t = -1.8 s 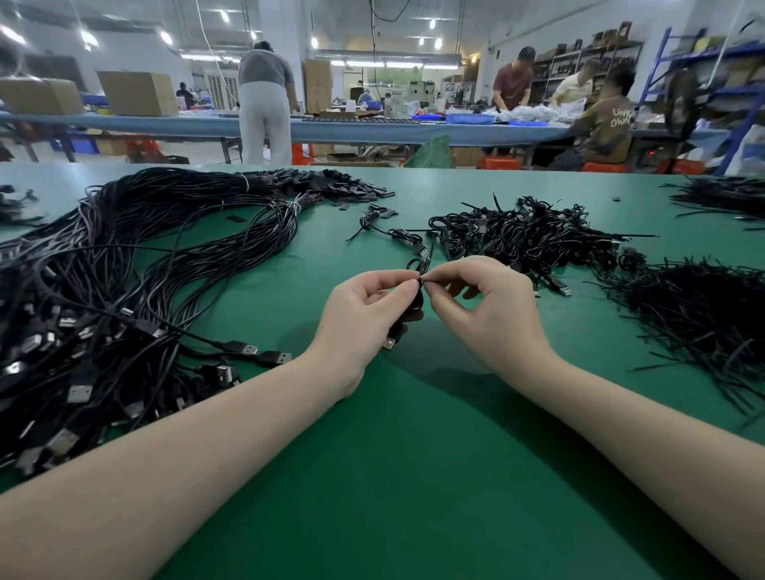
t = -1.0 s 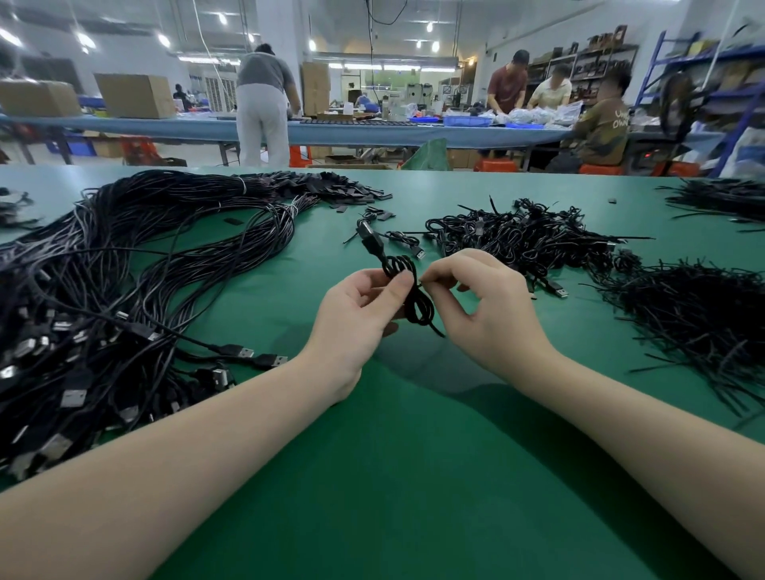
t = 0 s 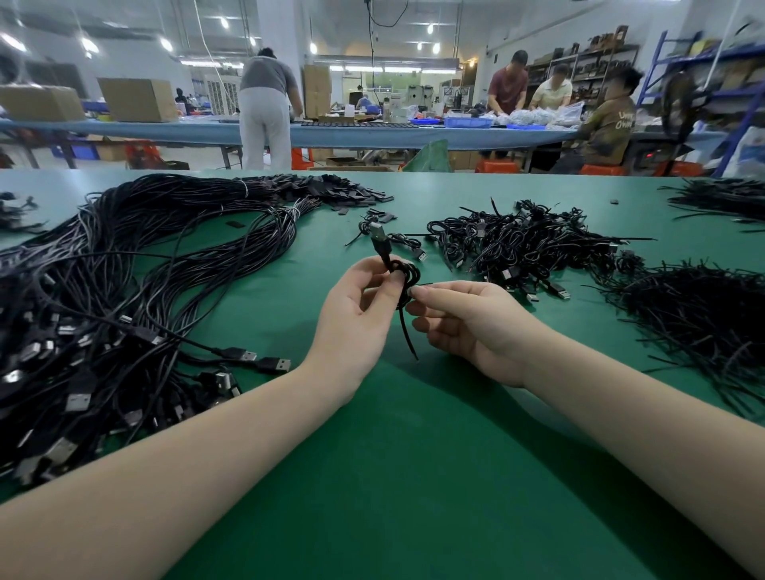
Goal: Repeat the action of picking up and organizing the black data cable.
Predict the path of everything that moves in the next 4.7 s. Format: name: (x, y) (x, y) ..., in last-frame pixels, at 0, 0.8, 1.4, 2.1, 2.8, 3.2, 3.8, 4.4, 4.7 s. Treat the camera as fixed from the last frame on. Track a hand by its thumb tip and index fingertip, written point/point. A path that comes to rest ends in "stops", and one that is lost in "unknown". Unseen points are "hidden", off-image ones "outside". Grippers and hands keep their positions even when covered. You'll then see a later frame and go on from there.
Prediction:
black USB cable: (404, 287) (408, 285) (393, 308) (408, 307) hidden hidden hidden hidden hidden
black USB cable: hidden hidden hidden hidden hidden hidden hidden (330, 248) (470, 189)
left hand: (400, 271)/(408, 266) (404, 272)/(410, 267) (403, 285)/(408, 266) (412, 271)/(424, 310) (215, 286)/(160, 245) (163, 281)/(152, 273) (187, 248)/(178, 256) (366, 173)/(360, 186) (450, 191)/(444, 209)
right hand: (409, 292)/(413, 296) (415, 287)/(418, 291) (428, 296)/(425, 305) (442, 284)/(440, 296) (440, 301)/(430, 281) (445, 298)/(435, 295) (447, 298)/(433, 300) (420, 275)/(438, 205) (489, 173)/(478, 193)

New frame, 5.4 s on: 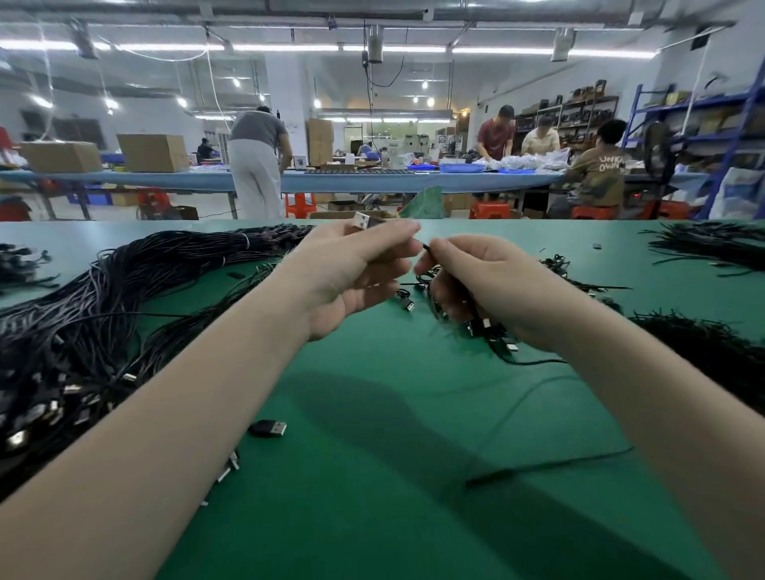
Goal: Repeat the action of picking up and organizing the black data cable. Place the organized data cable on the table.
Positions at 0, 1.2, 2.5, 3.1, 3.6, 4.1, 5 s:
black USB cable: (478, 321) (459, 345) (375, 272) (386, 299) (398, 303) (409, 299) (423, 353)
left hand: (419, 225)/(422, 231) (365, 217)/(396, 238) (376, 232)/(415, 252) (395, 245)/(405, 272) (403, 253)/(430, 273) (414, 267)/(442, 290) (405, 353)/(402, 343)
right hand: (428, 237)/(415, 276) (401, 256)/(386, 286) (387, 298)/(375, 320) (401, 283)/(390, 303) (408, 286)/(389, 309) (400, 305)/(395, 319) (421, 359)/(436, 372)

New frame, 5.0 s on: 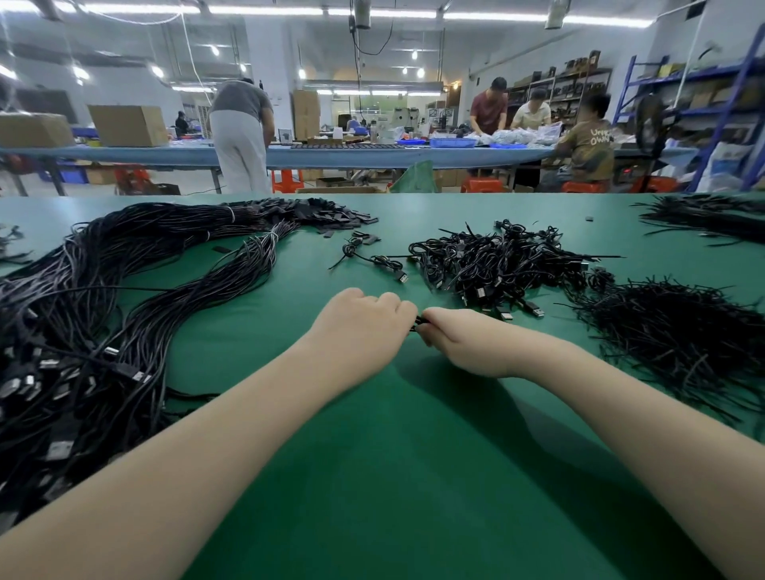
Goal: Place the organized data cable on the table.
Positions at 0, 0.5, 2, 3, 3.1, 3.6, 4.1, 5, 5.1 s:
black USB cable: (417, 322) (385, 299) (408, 253) (445, 311) (450, 316) (472, 282) (412, 241) (415, 246) (417, 253)
black twist tie: hidden hidden (421, 236) (441, 315) (446, 323) (480, 315) (423, 241) (418, 248) (422, 249)
left hand: (399, 321)/(395, 312) (373, 295)/(361, 310) (421, 262)/(409, 285) (449, 311)/(423, 330) (455, 317)/(428, 335) (477, 291)/(454, 315) (404, 227)/(407, 239) (410, 230)/(414, 268) (411, 222)/(423, 280)
right hand: (415, 327)/(430, 340) (584, 285)/(593, 280) (425, 227)/(417, 221) (431, 279)/(433, 276) (434, 287)/(437, 284) (471, 285)/(471, 285) (418, 244)/(418, 256) (418, 249)/(417, 258) (428, 244)/(431, 255)

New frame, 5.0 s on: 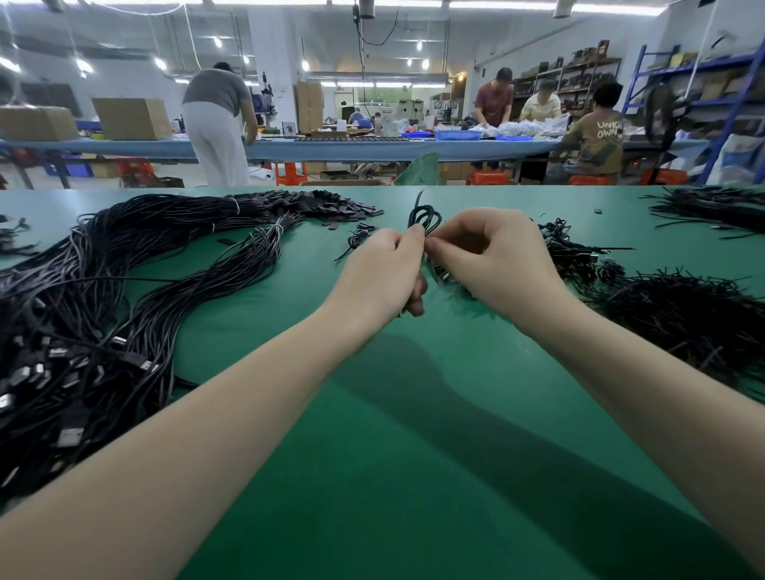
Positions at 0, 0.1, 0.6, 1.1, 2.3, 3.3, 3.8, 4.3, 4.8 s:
black USB cable: (423, 237) (425, 244) (420, 268) (418, 249) (435, 280) (423, 252) (409, 261) (425, 255) (425, 266)
black twist tie: (426, 238) (430, 240) (424, 264) (429, 247) (439, 290) (431, 259) (420, 257) (432, 249) (434, 268)
left hand: (418, 220)/(422, 259) (420, 212)/(431, 271) (399, 255)/(435, 234) (434, 234)/(439, 273) (440, 285)/(425, 321) (434, 244)/(428, 284) (429, 249)/(420, 281) (421, 225)/(447, 243) (426, 278)/(429, 275)
right hand: (426, 239)/(425, 249) (436, 235)/(439, 245) (432, 262)/(428, 264) (430, 242)/(427, 250) (439, 298)/(440, 308) (434, 268)/(421, 280) (436, 260)/(440, 265) (439, 256)/(445, 258) (443, 270)/(455, 277)

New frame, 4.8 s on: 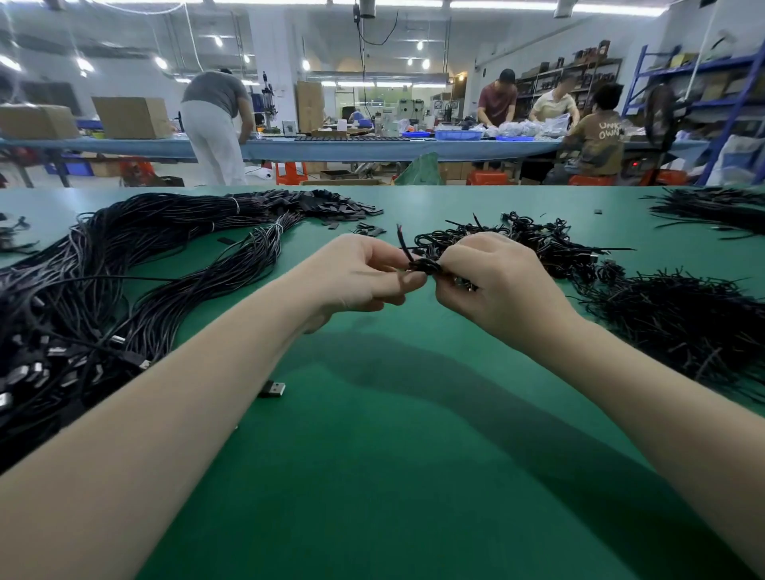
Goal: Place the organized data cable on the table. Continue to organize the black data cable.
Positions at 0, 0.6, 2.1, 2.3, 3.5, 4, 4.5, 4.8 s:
black USB cable: (426, 265) (502, 262) (502, 286) (504, 284) hidden hidden hidden hidden
black USB cable: hidden hidden (184, 139) (180, 109) (402, 222) (453, 161) (350, 310) (374, 296)
left hand: (427, 278)/(429, 275) (309, 228)/(310, 252) (155, 153)/(166, 174) (142, 97)/(150, 111) (429, 231)/(446, 231) (365, 222)/(369, 224) (298, 149)/(316, 163) (372, 203)/(367, 246)
right hand: (444, 270)/(456, 277) (513, 254)/(508, 234) (510, 297)/(508, 269) (512, 298)/(509, 268) (389, 192)/(393, 207) (500, 150)/(502, 185) (364, 313)/(366, 341) (390, 291)/(406, 321)

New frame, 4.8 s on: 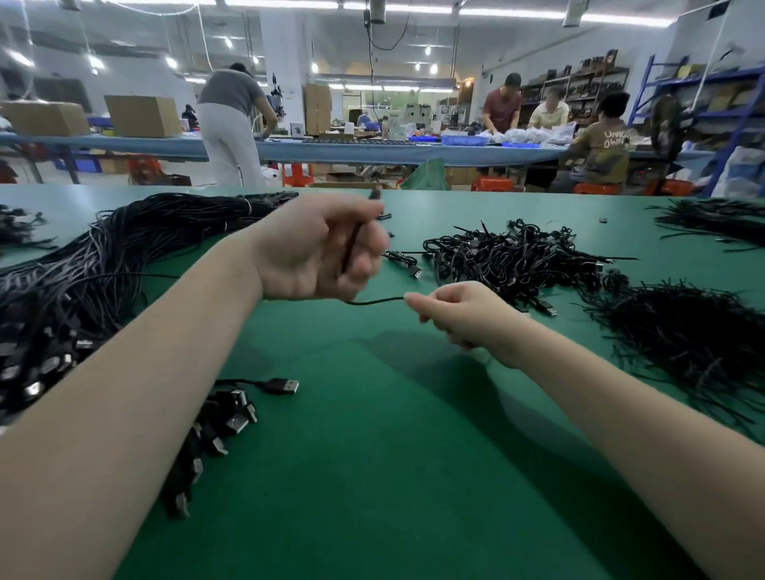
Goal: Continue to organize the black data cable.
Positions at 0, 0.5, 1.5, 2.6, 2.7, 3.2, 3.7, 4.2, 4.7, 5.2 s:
black USB cable: (388, 299) (355, 268) (370, 243) (403, 269) (401, 270) (408, 267) (429, 298) (426, 323) (391, 313) (398, 317)
left hand: (389, 210)/(386, 251) (330, 144)/(370, 139) (378, 195)/(406, 224) (410, 239)/(434, 252) (408, 235)/(429, 245) (421, 255)/(436, 263) (413, 341)/(416, 286) (384, 320)/(390, 318) (390, 314)/(375, 336) (396, 316)/(378, 340)
right hand: (402, 294)/(417, 323) (381, 314)/(377, 345) (384, 251)/(373, 276) (413, 257)/(401, 267) (412, 250)/(393, 269) (404, 277)/(400, 292) (431, 309)/(443, 324) (421, 329)/(428, 345) (512, 280)/(512, 252) (645, 306)/(655, 309)

